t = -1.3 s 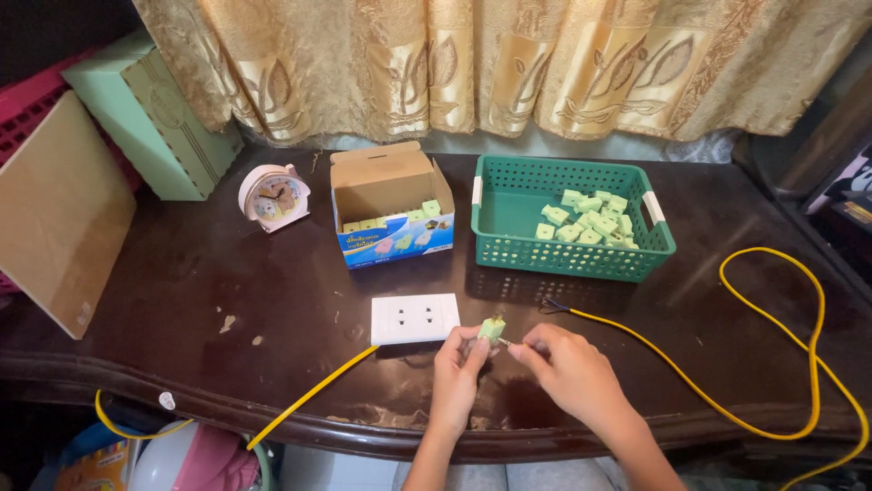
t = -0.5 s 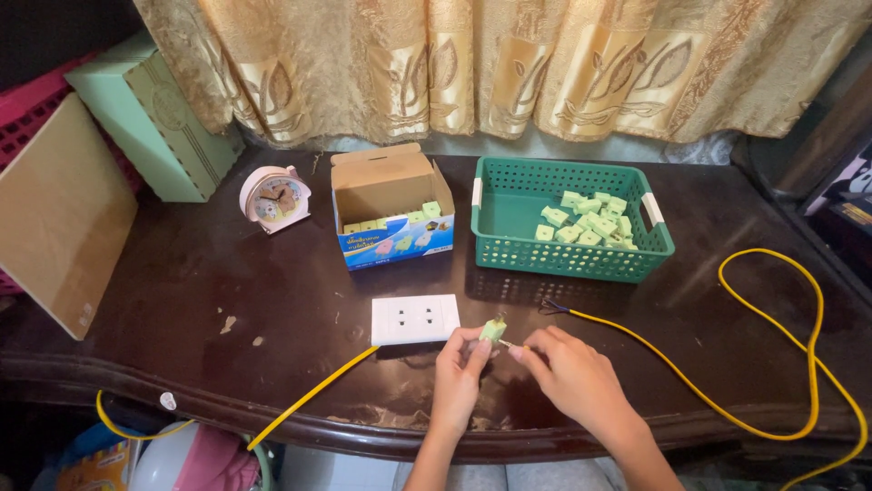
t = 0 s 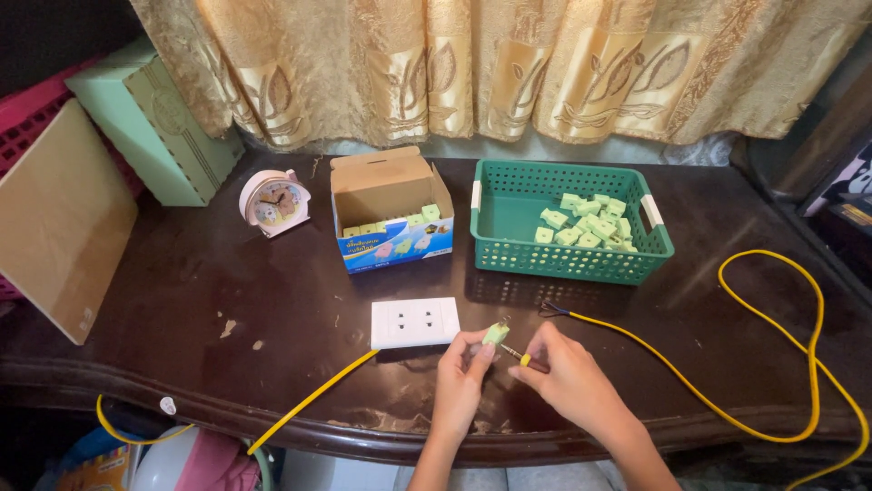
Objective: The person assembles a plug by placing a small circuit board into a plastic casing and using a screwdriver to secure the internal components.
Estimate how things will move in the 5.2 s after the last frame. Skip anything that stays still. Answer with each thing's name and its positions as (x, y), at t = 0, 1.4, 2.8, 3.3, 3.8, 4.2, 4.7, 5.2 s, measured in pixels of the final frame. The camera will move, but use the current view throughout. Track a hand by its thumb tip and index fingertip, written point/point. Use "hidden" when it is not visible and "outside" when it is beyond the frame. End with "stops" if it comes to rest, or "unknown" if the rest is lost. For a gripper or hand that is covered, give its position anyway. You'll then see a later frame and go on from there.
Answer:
yellow and maroon screwdriver: (526, 360) (525, 356) (525, 361) (515, 363) stops
right hand: (514, 373)/(539, 361) (524, 350)/(531, 362) (501, 373)/(524, 357) (516, 348)/(532, 384) (507, 361)/(524, 370) (503, 367)/(527, 366) (496, 366)/(513, 380) (496, 364)/(522, 374)

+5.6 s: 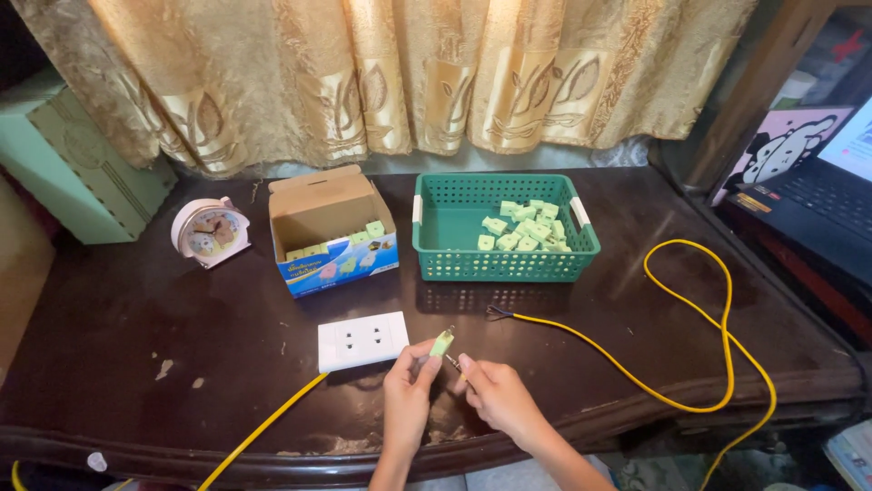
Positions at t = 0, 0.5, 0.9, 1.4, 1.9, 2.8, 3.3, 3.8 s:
yellow and maroon screwdriver: (459, 368) (496, 389) (498, 361) (527, 365) (539, 378) (527, 379) stops
light green plug: (441, 344) (426, 340) (418, 335) (384, 210) (407, 231) (401, 232) (402, 233) (447, 213)
left hand: (438, 357)/(442, 345) (426, 355)/(432, 343) (419, 351)/(426, 345) (378, 219)/(367, 212) (386, 245)/(372, 250) (380, 243)/(367, 250) (379, 241)/(367, 252) (470, 219)/(464, 210)
right hand: (463, 357)/(461, 392) (472, 361)/(463, 378) (483, 363)/(496, 361) (514, 362)/(527, 356) (525, 373)/(538, 366) (514, 374)/(526, 369) (513, 377)/(524, 371) (516, 382)/(526, 374)

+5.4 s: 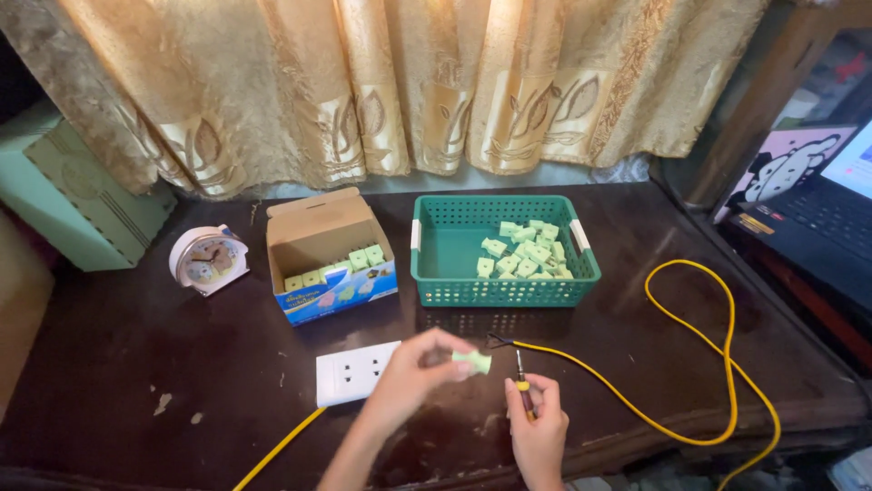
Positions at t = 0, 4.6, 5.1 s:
light green plug: (471, 361) (447, 389) (447, 389)

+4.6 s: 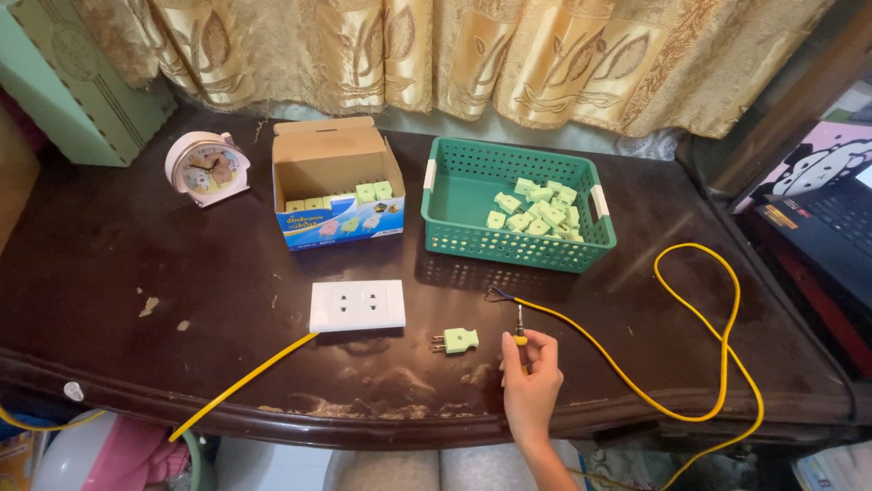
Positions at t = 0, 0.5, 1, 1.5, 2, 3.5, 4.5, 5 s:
yellow and maroon screwdriver: (520, 337) (524, 335) (533, 333) (540, 329) (543, 332) (524, 338) (503, 323) (489, 325)
light green plug: (459, 340) (459, 340) (459, 340) (459, 340) (459, 340) (470, 343) (473, 353) (473, 355)
right hand: (507, 339)/(518, 339) (512, 338)/(525, 338) (521, 336)/(534, 336) (527, 332)/(540, 333) (529, 333)/(542, 334) (523, 346)/(526, 322) (514, 303)/(523, 308) (492, 316)/(483, 300)

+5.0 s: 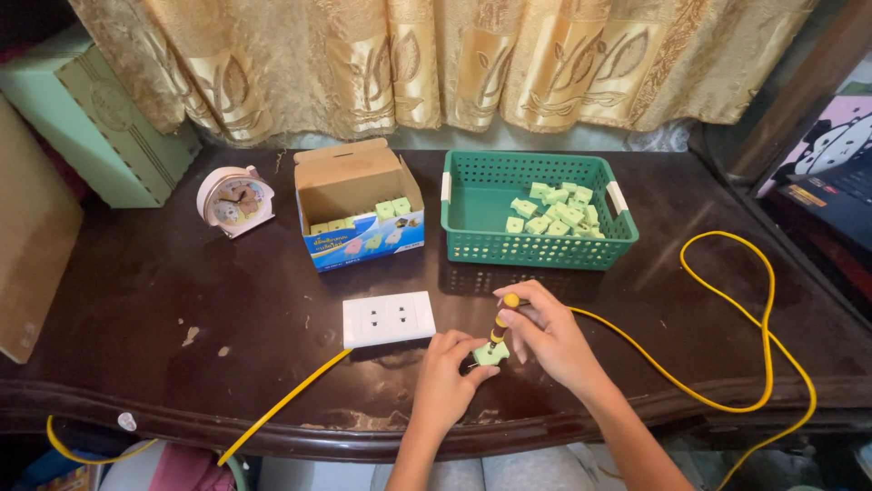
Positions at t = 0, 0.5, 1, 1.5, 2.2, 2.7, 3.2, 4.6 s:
right hand: (504, 312)/(494, 299) (503, 314)/(496, 293) (507, 305)/(484, 292) (500, 303)/(487, 303) (511, 292)/(491, 275) (509, 292)/(486, 286) (506, 291)/(481, 285) (501, 295)/(507, 300)

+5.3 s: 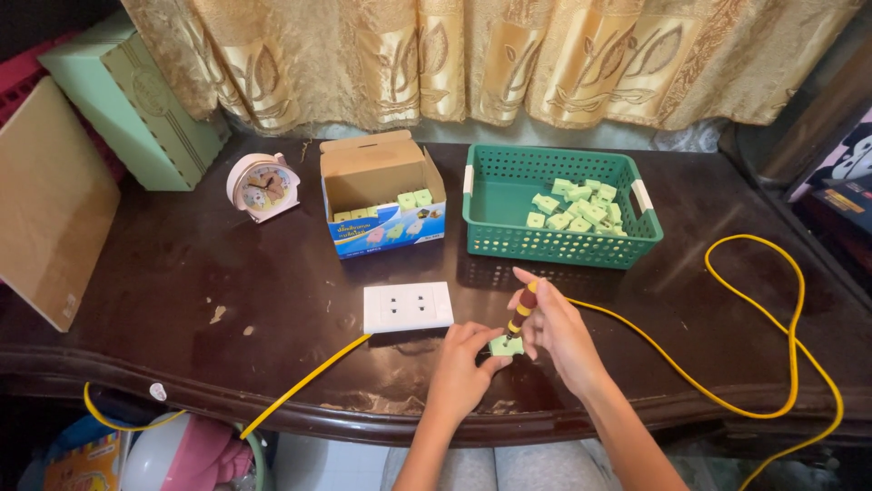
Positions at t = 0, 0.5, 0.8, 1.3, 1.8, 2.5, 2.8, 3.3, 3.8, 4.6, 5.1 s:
yellow and maroon screwdriver: (522, 311) (522, 313) (519, 314) (521, 316) (522, 316) (531, 306) (540, 312) (534, 322) (532, 317) (532, 316) (525, 311)
light green plug: (505, 346) (505, 346) (505, 346) (504, 345) (503, 346) (504, 344) (500, 365) (500, 365) (500, 343) (502, 351) (494, 342)
left hand: (508, 360)/(503, 331) (508, 359)/(503, 330) (508, 360)/(503, 331) (506, 359)/(502, 330) (505, 358)/(501, 330) (506, 359)/(500, 326) (502, 375)/(491, 324) (497, 384)/(487, 336) (500, 356)/(494, 333) (497, 350)/(492, 336) (491, 334)/(482, 319)
right hand: (539, 283)/(513, 273) (544, 281)/(515, 279) (528, 290)/(522, 300) (527, 290)/(527, 301) (526, 293)/(528, 300) (544, 283)/(526, 288) (571, 282)/(549, 283) (571, 300)/(548, 298) (570, 306)/(550, 300) (568, 305)/(547, 301) (560, 307)/(540, 301)

